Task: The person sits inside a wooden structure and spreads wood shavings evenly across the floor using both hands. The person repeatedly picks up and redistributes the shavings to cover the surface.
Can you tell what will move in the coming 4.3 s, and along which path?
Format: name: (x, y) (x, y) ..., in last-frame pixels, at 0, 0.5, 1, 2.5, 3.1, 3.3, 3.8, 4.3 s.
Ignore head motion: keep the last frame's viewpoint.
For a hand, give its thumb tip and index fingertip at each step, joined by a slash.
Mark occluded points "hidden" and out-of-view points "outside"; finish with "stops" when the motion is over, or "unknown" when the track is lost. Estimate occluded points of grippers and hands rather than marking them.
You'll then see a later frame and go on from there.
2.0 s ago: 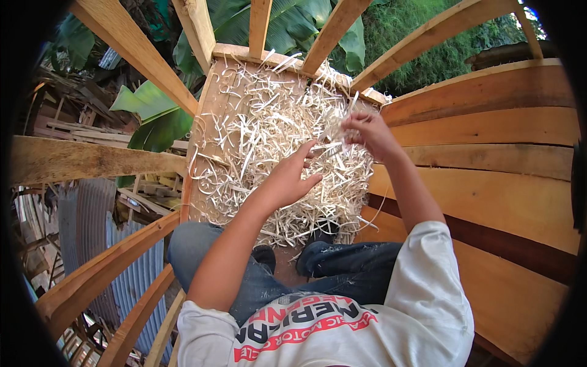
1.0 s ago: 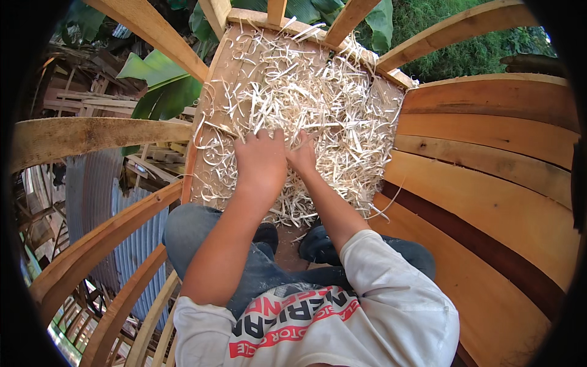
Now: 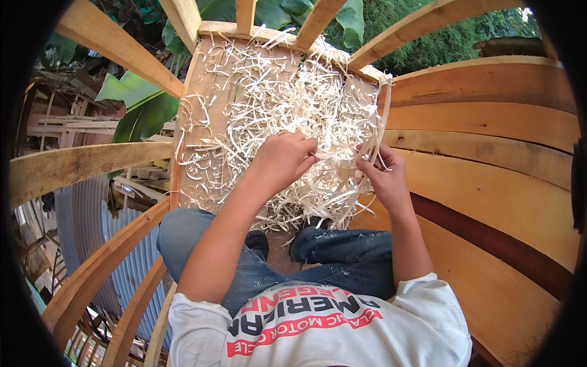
handful of pale wood shavings: (369, 151) (385, 143) (425, 134) hidden hidden hidden hidden hidden
handful of pale wood shavings: hidden hidden hidden (312, 123) (315, 143) (333, 147) (365, 126) (363, 137)
left hand: (314, 161)/(309, 152) (336, 165)/(331, 144) (333, 144)/(328, 147) (296, 197)/(299, 165) (285, 176)/(286, 144) (300, 160)/(302, 122) (314, 155)/(306, 151) (325, 150)/(319, 119)
right hand: (359, 157)/(358, 146) (372, 149)/(373, 137) (421, 132)/(423, 127) (309, 121)/(321, 98) (323, 152)/(323, 140) (333, 152)/(336, 147) (375, 133)/(367, 130) (373, 132)/(356, 130)

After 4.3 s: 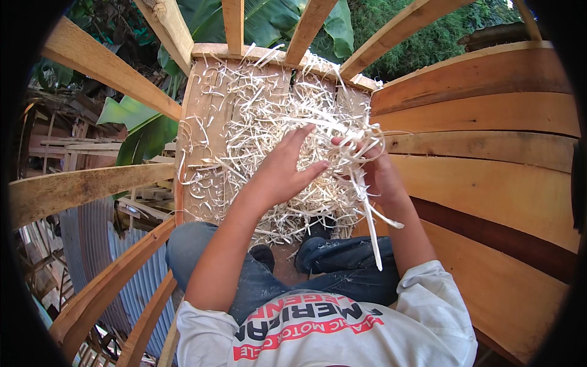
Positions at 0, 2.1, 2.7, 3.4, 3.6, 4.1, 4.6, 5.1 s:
handful of pale wood shavings: hidden hidden hidden (323, 177) (330, 161) (353, 21) hidden hidden
left hand: (318, 162)/(309, 133) (264, 197)/(257, 176) (256, 186)/(247, 167) (261, 180)/(252, 162) (280, 176)/(276, 148) (270, 189)/(267, 167) (273, 197)/(273, 172) (271, 191)/(269, 167)
right hand: (362, 141)/(347, 140) (270, 178)/(281, 148) (298, 150)/(318, 122) (325, 181)/(327, 180) (333, 163)/(331, 162) (355, 32)/(362, 28) (310, 176)/(327, 149) (318, 204)/(321, 191)

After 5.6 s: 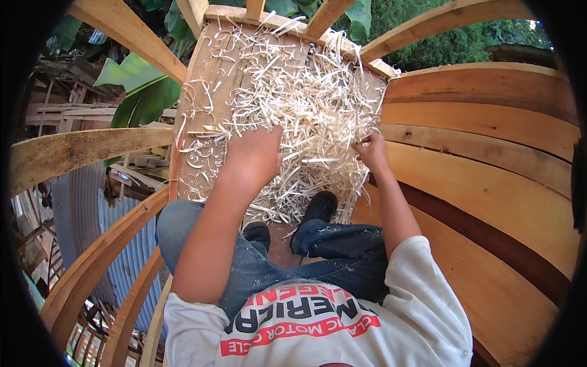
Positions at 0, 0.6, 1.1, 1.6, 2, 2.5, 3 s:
handful of pale wood shavings: (347, 142) (405, 116) (356, 53) hidden hidden hidden hidden
handful of pale wood shavings: hidden hidden hidden hidden (303, 160) (349, 137) (398, 132)
left hand: (276, 158)/(274, 132) (324, 157)/(318, 147) (298, 185)/(296, 165) (290, 184)/(288, 162) (282, 179)/(281, 154) (335, 151)/(339, 129) (337, 156)/(346, 129)
right hand: (354, 146)/(361, 144) (407, 118)/(405, 113) (357, 56)/(364, 55) (302, 143)/(323, 116) (304, 169)/(308, 155) (348, 144)/(350, 133) (406, 139)/(407, 134)

